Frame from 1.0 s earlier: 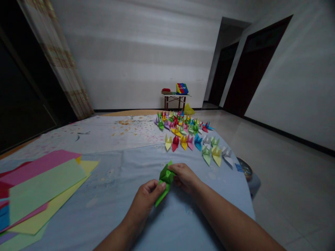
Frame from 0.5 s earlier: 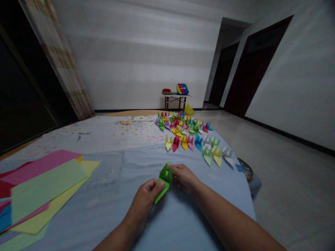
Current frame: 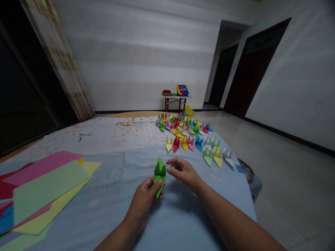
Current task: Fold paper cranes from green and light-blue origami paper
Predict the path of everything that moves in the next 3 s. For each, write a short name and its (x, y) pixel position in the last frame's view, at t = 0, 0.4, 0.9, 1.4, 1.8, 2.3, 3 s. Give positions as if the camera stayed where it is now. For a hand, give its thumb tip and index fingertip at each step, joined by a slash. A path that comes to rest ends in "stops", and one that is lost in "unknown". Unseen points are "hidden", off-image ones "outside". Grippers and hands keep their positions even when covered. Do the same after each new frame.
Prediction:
green paper crane: (160, 174) (162, 171) (190, 157) (196, 157) (197, 158) stops
left hand: (164, 180)/(164, 182) (167, 182)/(166, 181) (167, 183)/(166, 181) (167, 183)/(166, 182) (169, 184)/(167, 183) (168, 184)/(166, 182) (171, 191)/(170, 188)
right hand: (167, 170)/(167, 165) (166, 170)/(167, 169) (194, 153)/(193, 154) (201, 154)/(198, 153) (201, 154)/(199, 149) (201, 154)/(199, 152) (173, 175)/(169, 174)

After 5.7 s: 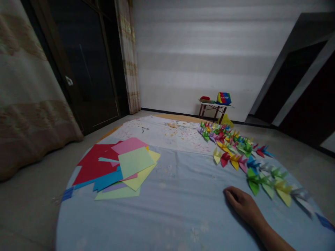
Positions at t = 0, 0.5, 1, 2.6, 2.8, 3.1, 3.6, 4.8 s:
pale green paper sheet: (136, 162) (136, 162) (136, 162) hidden (136, 175) (131, 182) (131, 184) (134, 184)
right hand: (226, 193)/(223, 193) (227, 194)/(224, 194) (224, 191)/(221, 192) (225, 186)/(221, 187) stops

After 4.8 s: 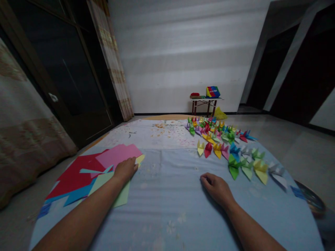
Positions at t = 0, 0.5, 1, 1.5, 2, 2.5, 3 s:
pale green paper sheet: (114, 190) (117, 190) (115, 191) (125, 191) stops
left hand: (137, 164)/(135, 162) (127, 155)/(128, 155) (124, 154)/(124, 156) (130, 159)/(134, 154) (139, 162)/(137, 164) (137, 161)/(136, 162) (139, 163)/(136, 163)

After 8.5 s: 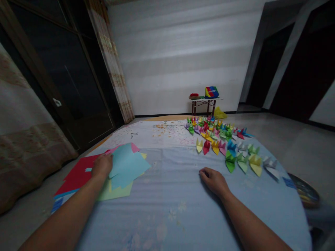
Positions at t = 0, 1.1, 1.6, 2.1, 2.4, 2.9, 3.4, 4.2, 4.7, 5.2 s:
light-blue origami sheet: hidden (184, 184) (186, 177) (189, 177) (186, 174) (190, 180) (189, 182) (189, 182) (191, 181) (188, 181)
right hand: (201, 173)/(199, 174) (200, 191)/(195, 174) (199, 195)/(193, 182) (202, 174)/(202, 172) (202, 176)/(201, 165) (205, 179)/(202, 167) (205, 180)/(201, 171) (204, 180)/(201, 170) (203, 179)/(200, 169) (192, 185)/(194, 185)

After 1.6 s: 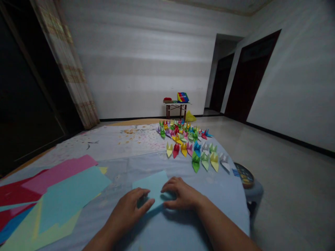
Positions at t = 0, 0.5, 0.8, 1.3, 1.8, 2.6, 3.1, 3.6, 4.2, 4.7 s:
light-blue origami sheet: (153, 190) (157, 189) (154, 186) (158, 192) (158, 194) (158, 194) (159, 192) (156, 193) (161, 192) (154, 195)
left hand: (153, 201)/(152, 194) (147, 193)/(147, 196) (144, 191)/(140, 177) (147, 203)/(151, 199) (148, 206)/(150, 202) (146, 205)/(149, 200) (146, 204)/(150, 200) (147, 204)/(149, 203) (146, 204)/(150, 202) (141, 207)/(145, 197)
right hand: (166, 209)/(160, 195) (170, 183)/(170, 180) (171, 185)/(170, 172) (174, 187)/(171, 174) (173, 189)/(171, 178) (173, 188)/(171, 178) (172, 187)/(169, 177) (160, 198)/(162, 196) (174, 178)/(175, 177) (160, 191)/(162, 178)

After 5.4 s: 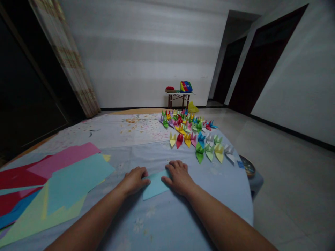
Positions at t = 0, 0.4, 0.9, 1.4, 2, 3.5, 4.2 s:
light-blue origami sheet: (158, 183) (162, 175) (160, 175) (162, 176) (160, 176) (159, 177) (161, 175)
left hand: (149, 181)/(147, 179) (149, 174)/(146, 173) (149, 174)/(145, 170) (153, 175)/(155, 165) (173, 196)/(174, 179) (156, 203)/(151, 182) (167, 208)/(162, 186)
right hand: (163, 179)/(166, 167) (171, 166)/(174, 162) (174, 165)/(176, 168) (173, 168)/(175, 172) (173, 172)/(176, 165) (172, 172)/(173, 162) (179, 172)/(182, 160)

